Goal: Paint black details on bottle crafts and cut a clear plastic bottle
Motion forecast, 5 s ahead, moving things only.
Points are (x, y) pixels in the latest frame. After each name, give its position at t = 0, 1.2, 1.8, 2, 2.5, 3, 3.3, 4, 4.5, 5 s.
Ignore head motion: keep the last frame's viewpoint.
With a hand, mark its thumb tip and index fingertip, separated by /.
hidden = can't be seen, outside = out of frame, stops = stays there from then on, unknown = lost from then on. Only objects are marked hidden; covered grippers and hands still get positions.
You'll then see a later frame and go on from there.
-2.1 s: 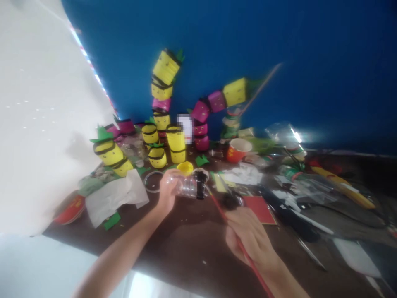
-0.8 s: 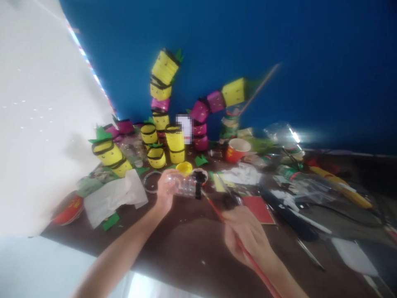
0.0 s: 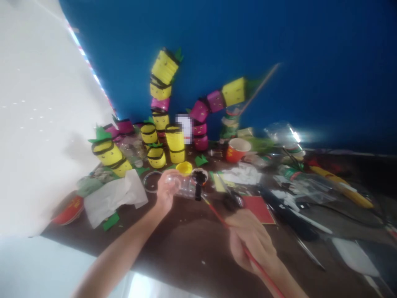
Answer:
long red paintbrush: (242, 246) (242, 246) (253, 245) (251, 243) (235, 239) (236, 243) (236, 243) (235, 245) (247, 246) (247, 244)
left hand: (174, 182)/(176, 173) (172, 182)/(174, 171) (170, 179)/(174, 171) (171, 174)/(173, 171) (169, 175)/(174, 172) (171, 175)/(174, 173) (171, 175)/(174, 173) (173, 176)/(175, 173) (172, 174)/(173, 169) (166, 171)/(171, 166)
right hand: (232, 225)/(227, 233) (233, 225)/(227, 232) (243, 238)/(235, 226) (240, 231)/(237, 231) (225, 223)/(219, 224) (226, 223)/(220, 228) (224, 224)/(220, 228) (224, 226)/(220, 232) (236, 229)/(229, 229) (235, 226)/(222, 228)

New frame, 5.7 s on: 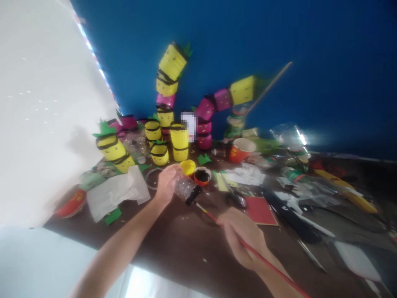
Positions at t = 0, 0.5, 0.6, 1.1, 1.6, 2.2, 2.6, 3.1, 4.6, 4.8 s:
clear plastic bottle piece with black rim: (187, 189) (186, 188) (186, 188) (187, 188) (186, 187) (186, 188) (186, 187) (186, 187) (186, 202) (187, 204)
long red paintbrush: (244, 243) (238, 241) (238, 243) (237, 244) (236, 243) (235, 243) (231, 244) (232, 244) (237, 181) (240, 174)
left hand: (179, 170)/(179, 167) (179, 169)/(179, 169) (179, 169)/(179, 168) (178, 170)/(179, 167) (178, 169)/(178, 167) (177, 169)/(177, 166) (176, 169)/(177, 167) (175, 170)/(176, 166) (188, 179)/(194, 185) (189, 180)/(194, 187)
right hand: (228, 220)/(220, 225) (226, 222)/(217, 223) (225, 222)/(216, 224) (224, 222)/(215, 224) (223, 226)/(215, 227) (220, 224)/(212, 222) (216, 221)/(210, 222) (215, 222)/(209, 221) (215, 176)/(213, 182) (216, 173)/(215, 180)

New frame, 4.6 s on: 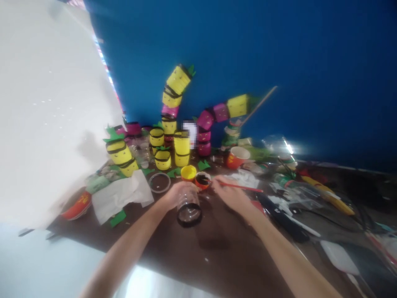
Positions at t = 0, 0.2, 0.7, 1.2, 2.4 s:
clear plastic bottle piece with black rim: (189, 204) (189, 206) (190, 206) (191, 200) (188, 176)
long red paintbrush: (234, 185) (237, 179) (239, 176) (253, 181) (238, 222)
left hand: (190, 183)/(195, 189) (191, 184)/(196, 190) (192, 184)/(197, 189) (185, 176)/(193, 184) (179, 173)/(177, 165)
right hand: (215, 181)/(213, 186) (216, 178)/(215, 184) (216, 176)/(215, 182) (241, 173)/(236, 178) (223, 204)/(215, 201)

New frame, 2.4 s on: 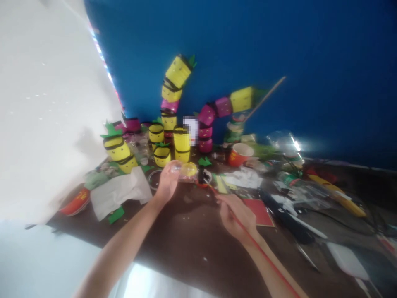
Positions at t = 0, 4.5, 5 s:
long red paintbrush: (239, 222) (235, 225) (229, 228)
right hand: (223, 203)/(215, 199) (218, 204)/(212, 201) (214, 204)/(209, 201)

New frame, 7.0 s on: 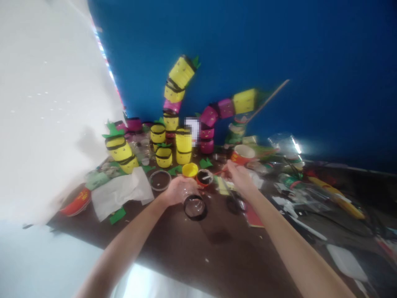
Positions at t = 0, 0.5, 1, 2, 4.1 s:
clear plastic bottle piece with black rim: (193, 202) (193, 201) (186, 182) (183, 187) hidden
long red paintbrush: (234, 168) (248, 176) (267, 188) (249, 209) (222, 232)
left hand: (187, 180)/(196, 185) (187, 179)/(197, 184) (170, 164)/(181, 169) (179, 168)/(180, 163) unknown

